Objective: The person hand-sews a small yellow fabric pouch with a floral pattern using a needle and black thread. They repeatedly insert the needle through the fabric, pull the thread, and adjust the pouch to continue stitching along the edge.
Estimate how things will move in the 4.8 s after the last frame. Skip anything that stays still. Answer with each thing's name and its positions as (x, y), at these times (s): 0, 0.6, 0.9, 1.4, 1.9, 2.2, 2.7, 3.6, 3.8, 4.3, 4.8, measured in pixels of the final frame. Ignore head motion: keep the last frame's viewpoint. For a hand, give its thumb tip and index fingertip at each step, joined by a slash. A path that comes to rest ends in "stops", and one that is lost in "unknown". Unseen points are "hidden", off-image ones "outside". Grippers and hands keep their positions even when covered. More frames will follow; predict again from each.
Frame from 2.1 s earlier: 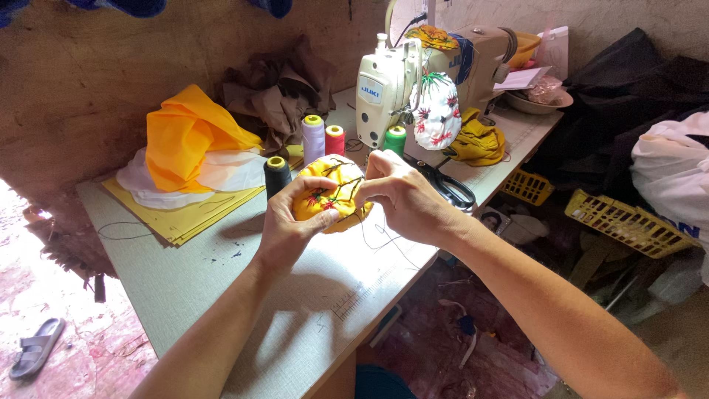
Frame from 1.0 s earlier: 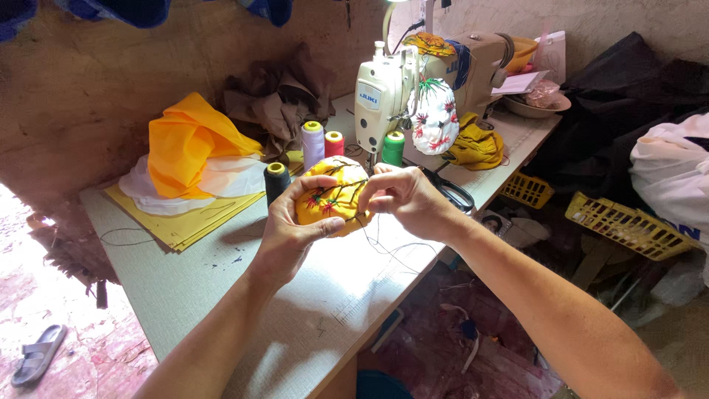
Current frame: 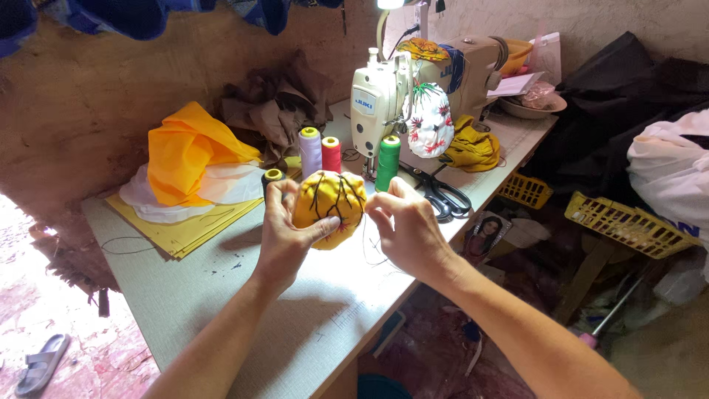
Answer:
yellow embroidered fabric pouch: (330, 207) (339, 236) (334, 239) (334, 240) (342, 230) (335, 232) (338, 237) stops
sewing needle with black thread: (367, 204) (358, 215) (353, 219) (352, 220) (361, 214) (356, 215) (362, 219) (357, 216) stops
left hand: (334, 219)/(301, 188) (325, 208)/(322, 198) (317, 199)/(328, 204) (321, 199)/(331, 205) (336, 212)/(340, 198) (323, 203)/(329, 195) (326, 204)/(341, 204) (334, 214)/(334, 202) (331, 213)/(332, 200) (335, 215)/(337, 198) (331, 212)/(338, 202)
right hand: (370, 214)/(371, 214) (363, 220)/(360, 217) (361, 223)/(353, 222) (360, 227)/(353, 226) (365, 217)/(364, 217) (361, 225)/(356, 221) (365, 226)/(361, 220) (362, 221)/(358, 219) stops

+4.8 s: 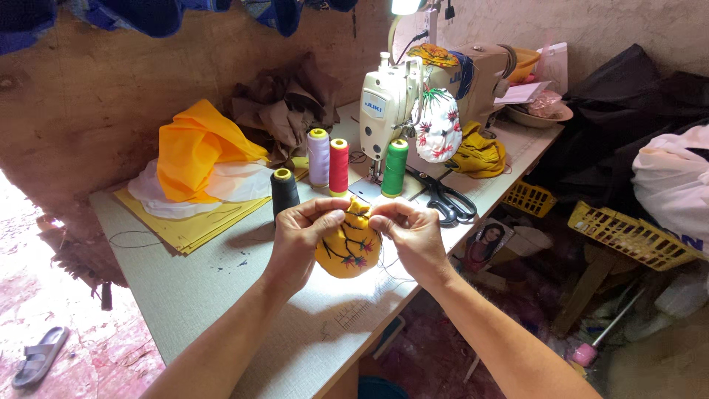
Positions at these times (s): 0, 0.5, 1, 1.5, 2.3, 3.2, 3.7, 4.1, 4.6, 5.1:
yellow embroidered fabric pouch: (348, 241) (348, 245) (347, 252) (339, 253) (341, 250) (345, 252) (346, 257) (349, 264) stops
sewing needle with black thread: (367, 217) (365, 222) (370, 224) (347, 225) (363, 218) (359, 226) (362, 214) (356, 234) (363, 228) (358, 239)
left hand: (340, 214)/(348, 205) (340, 214)/(348, 208) (346, 222)/(350, 211) (355, 232)/(352, 217) (349, 224)/(333, 212) (347, 219)/(354, 215) (359, 239)/(356, 229) (365, 251)/(359, 240) (363, 250)/(356, 234) (360, 256)/(355, 242)
right hand: (371, 221)/(369, 217) (369, 224)/(366, 220) (371, 234)/(372, 207) (350, 231)/(352, 220) (372, 225)/(368, 222) (363, 233)/(362, 222) (368, 215)/(365, 215) (355, 237)/(359, 238) (363, 224)/(367, 226) (360, 241)/(362, 239)

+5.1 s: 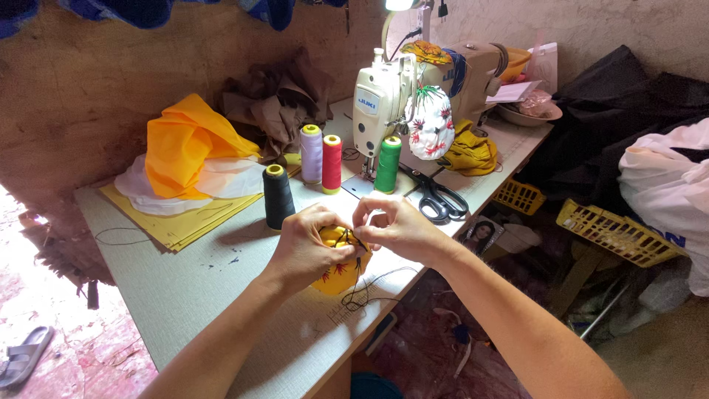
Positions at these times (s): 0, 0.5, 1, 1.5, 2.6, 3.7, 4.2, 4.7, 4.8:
yellow embroidered fabric pouch: (341, 258) (336, 209) (339, 207) (336, 211) (343, 218) (333, 204) (317, 192) (324, 201) (328, 205)
sewing needle with black thread: (354, 233) (367, 194) (370, 201) (375, 207) (375, 213) (387, 195) (356, 240) (353, 219) (354, 221)
left hand: (356, 250)/(351, 236) (346, 210)/(322, 171) (355, 214)/(326, 179) (349, 215)/(318, 181) (355, 216)/(345, 185) (345, 208)/(324, 177) (328, 197)/(300, 170) (336, 204)/(305, 187) (332, 202)/(302, 193)
right hand: (356, 234)/(358, 233) (368, 190)/(369, 198) (374, 192)/(373, 198) (379, 208)/(376, 209) (379, 208)/(370, 206) (390, 201)/(389, 199) (351, 244)/(353, 253) (353, 221)/(352, 217) (356, 224)/(353, 220)

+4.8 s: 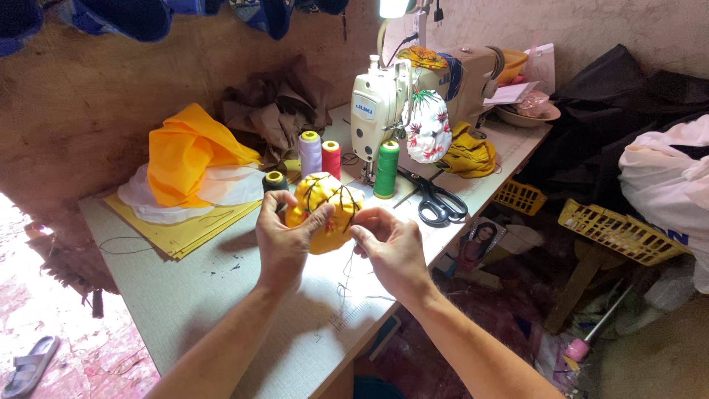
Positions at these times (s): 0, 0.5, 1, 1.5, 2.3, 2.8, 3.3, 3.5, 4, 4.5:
yellow embroidered fabric pouch: (325, 211) (336, 244) stops
left hand: (328, 208)/(299, 200) (333, 215)/(335, 212) stops
right hand: (352, 229)/(350, 225) (365, 236)/(355, 229) (368, 237)/(355, 226) (369, 237)/(354, 227) (368, 232)/(356, 227) (373, 237)/(361, 234) stops

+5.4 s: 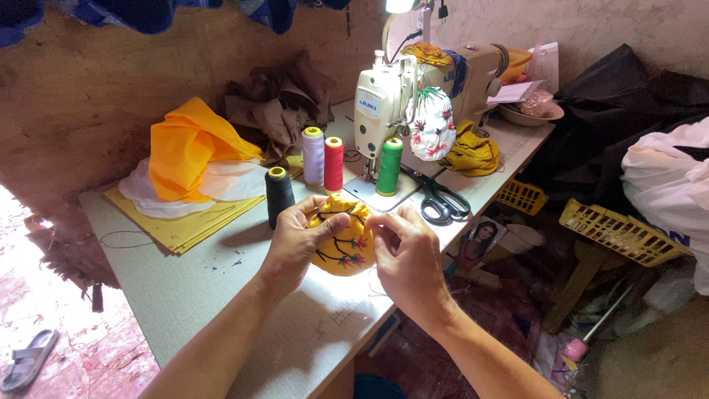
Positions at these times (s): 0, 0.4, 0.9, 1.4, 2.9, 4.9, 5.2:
yellow embroidered fabric pouch: (342, 237) (350, 246) (353, 242) (351, 244) (346, 258) (344, 225) (361, 231)
sewing needle with black thread: (366, 225) (369, 222) (373, 218) (374, 220) (353, 225) hidden (391, 211)
left hand: (344, 219)/(344, 205) (352, 229)/(357, 216) (354, 225)/(359, 200) (353, 232)/(357, 208) (365, 247)/(358, 227) (331, 218)/(334, 195) (345, 225)/(343, 205)
right hand: (374, 232)/(367, 225) (376, 226)/(375, 224) (380, 222)/(382, 220) (379, 224)/(378, 223) (362, 232)/(354, 221) outside/(697, 61) (431, 232)/(403, 213)

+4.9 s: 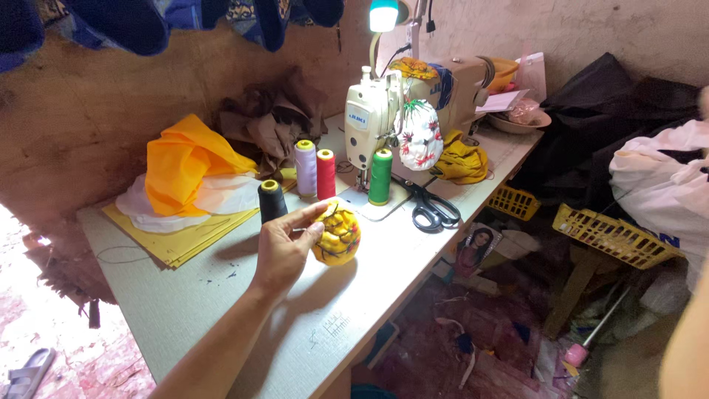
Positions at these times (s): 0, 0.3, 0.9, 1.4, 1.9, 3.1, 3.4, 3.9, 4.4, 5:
yellow embroidered fabric pouch: (336, 233) (353, 238) (349, 243) (349, 244) (349, 245) (339, 250) (336, 239) (346, 236) stops
sewing needle with black thread: hidden (380, 218) (346, 231) (344, 231) (345, 231) hidden hidden (383, 190) (340, 226) (341, 225)
left hand: (323, 225)/(326, 203) (337, 233)/(335, 213) (338, 234)/(340, 216) (338, 233)/(340, 215) (338, 233)/(340, 215) (341, 243)/(343, 231) (324, 231)/(325, 217) (330, 228)/(328, 212) (330, 233)/(331, 211) (332, 233)/(333, 211)
right hand: (668, 74)/(656, 70) (419, 237)/(392, 219) (361, 244)/(347, 229) (359, 241)/(346, 229) (359, 237)/(347, 230) (345, 205)/(342, 210) (529, 21)/(540, 6) (426, 204)/(415, 203) (357, 234)/(348, 226) (351, 231)/(346, 226)

